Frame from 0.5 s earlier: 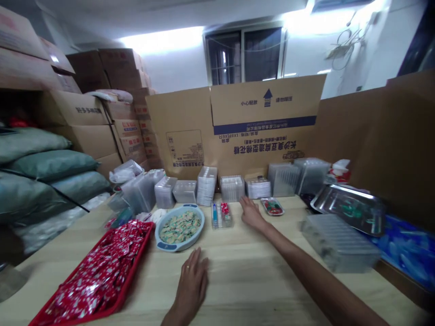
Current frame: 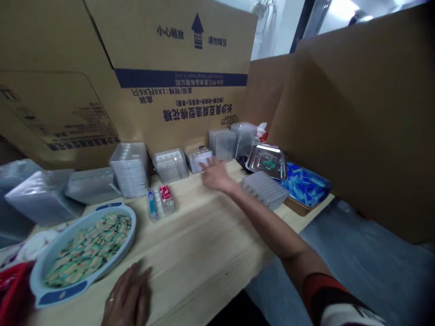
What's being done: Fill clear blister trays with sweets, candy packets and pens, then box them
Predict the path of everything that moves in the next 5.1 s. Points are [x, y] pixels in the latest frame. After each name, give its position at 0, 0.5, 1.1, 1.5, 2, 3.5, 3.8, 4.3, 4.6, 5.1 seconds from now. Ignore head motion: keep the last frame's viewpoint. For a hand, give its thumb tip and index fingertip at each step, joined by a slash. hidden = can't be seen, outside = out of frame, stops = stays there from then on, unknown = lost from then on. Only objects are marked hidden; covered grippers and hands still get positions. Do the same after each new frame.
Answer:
stack of clear blister trays: [264, 190] [233, 226] [209, 251] [209, 245] [239, 226] [253, 216] [253, 214] [255, 212] [265, 207] [266, 210]
clear blister tray: hidden hidden hidden hidden [182, 290] [226, 248] stops
clear blister tray: hidden hidden hidden hidden hidden hidden hidden [238, 218] [187, 253] [178, 275]
left hand: [143, 290]/[149, 272] [220, 246]/[214, 240] [186, 254]/[186, 255] [188, 252]/[191, 257] [169, 275]/[169, 266] [242, 211]/[241, 214] [247, 206]/[243, 211] [233, 208]/[232, 212] [165, 247]/[159, 252] [224, 270]/[215, 244]
right hand: [205, 174]/[202, 163] [234, 215]/[231, 200] [215, 244]/[213, 221] [189, 276]/[183, 250] [230, 233]/[224, 216] [252, 214]/[243, 201] [252, 213]/[243, 200] [252, 212]/[242, 203] [261, 205]/[252, 197] [260, 207]/[252, 198]

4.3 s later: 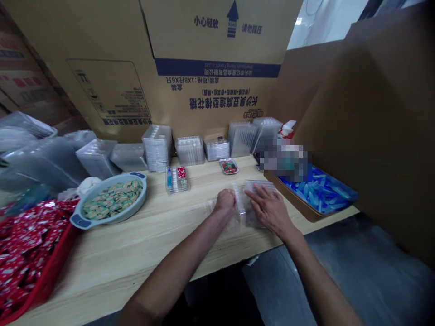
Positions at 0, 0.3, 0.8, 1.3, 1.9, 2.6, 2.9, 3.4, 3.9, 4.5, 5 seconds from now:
stack of clear blister trays: [258, 203] [269, 201] [270, 203] [266, 199] [269, 198] [269, 202] [268, 202] [269, 198] [270, 198] [247, 191] [247, 191]
clear blister tray: [216, 213] [216, 213] [216, 213] [220, 205] stops
clear blister tray: [239, 201] [190, 219] [181, 233] [197, 210] stops
clear blister tray: hidden hidden hidden hidden hidden [156, 230] [165, 227] [172, 215] [172, 215] [172, 215] [175, 219]
clear blister tray: hidden hidden hidden hidden hidden hidden hidden hidden [258, 190] [133, 251] [142, 236]
left hand: [236, 193]/[235, 196] [174, 209]/[169, 211] [219, 243]/[216, 221] [242, 210]/[238, 200] [262, 193]/[261, 196] [143, 227]/[139, 230] [153, 223]/[154, 219] [252, 193]/[252, 196] [260, 192]/[261, 195] [117, 239]/[112, 244] [150, 265]/[150, 246]
right hand: [254, 201]/[247, 192] [265, 197]/[258, 188] [264, 198]/[259, 190] [267, 196]/[262, 184] [268, 197]/[262, 181] [271, 197]/[264, 183] [270, 197]/[264, 184] [271, 196]/[264, 178] [268, 196]/[260, 183] [238, 193]/[234, 182] [187, 236]/[178, 227]

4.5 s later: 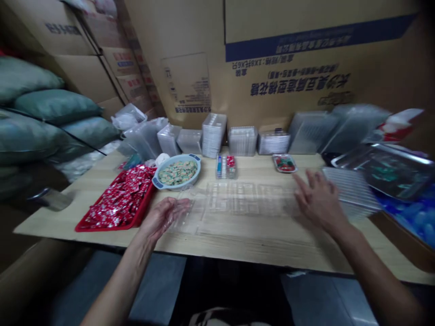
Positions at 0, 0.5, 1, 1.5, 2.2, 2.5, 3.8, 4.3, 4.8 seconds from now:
clear blister tray: [273, 199] [273, 199] [276, 210] [272, 213] [227, 213] stops
clear blister tray: [220, 197] [219, 199] [229, 211] stops
clear blister tray: [187, 213] [191, 205] [201, 206] [198, 210] stops
left hand: [180, 200]/[177, 203] [197, 228]/[198, 214] [223, 233]/[223, 211] [215, 225]/[217, 206] [167, 169]/[169, 171] [172, 166]/[171, 167] [175, 171]/[176, 168] [172, 170]/[174, 166] [177, 173]/[177, 167]
right hand: [293, 191]/[290, 178] [229, 217]/[222, 206] [273, 216]/[270, 203] [270, 226]/[268, 208] [227, 212]/[219, 204] [192, 180]/[187, 175] [178, 171]/[176, 169] stops

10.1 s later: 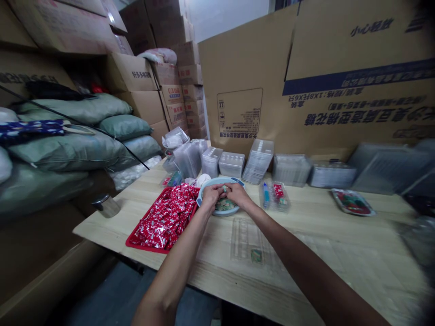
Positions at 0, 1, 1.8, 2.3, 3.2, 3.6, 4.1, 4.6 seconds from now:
green wrapped sweet: [225, 189] [307, 264] hidden hidden hidden hidden hidden hidden
left hand: [227, 188]/[226, 186] [303, 263]/[306, 260] [290, 257]/[294, 259] [231, 203]/[232, 199] [223, 197]/[224, 190] [217, 200]/[221, 193] [223, 207]/[228, 203] [223, 196]/[221, 192]
right hand: [226, 192]/[219, 188] [338, 299]/[314, 283] [317, 285]/[294, 264] [316, 282]/[296, 282] [223, 197]/[222, 197] [232, 197]/[228, 195] [231, 210]/[226, 197] [229, 196]/[225, 196]

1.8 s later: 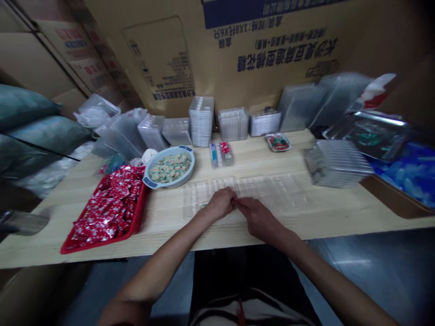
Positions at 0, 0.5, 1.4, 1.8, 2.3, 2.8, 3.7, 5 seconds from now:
green wrapped sweet: hidden hidden hidden hidden [175, 173] [171, 169] [181, 165] [270, 203]
left hand: [234, 204]/[238, 204] [179, 176]/[181, 171] [170, 172]/[169, 165] [166, 177]/[169, 169] [173, 181]/[177, 176] [170, 171]/[167, 168] [181, 162]/[181, 157] [168, 165]/[168, 164]
right hand: [251, 216]/[236, 207] [250, 214]/[239, 219] [170, 172]/[170, 172] [180, 169]/[177, 168] [182, 182]/[176, 171] [176, 170]/[172, 170] [182, 165]/[182, 162] [278, 201]/[272, 198]

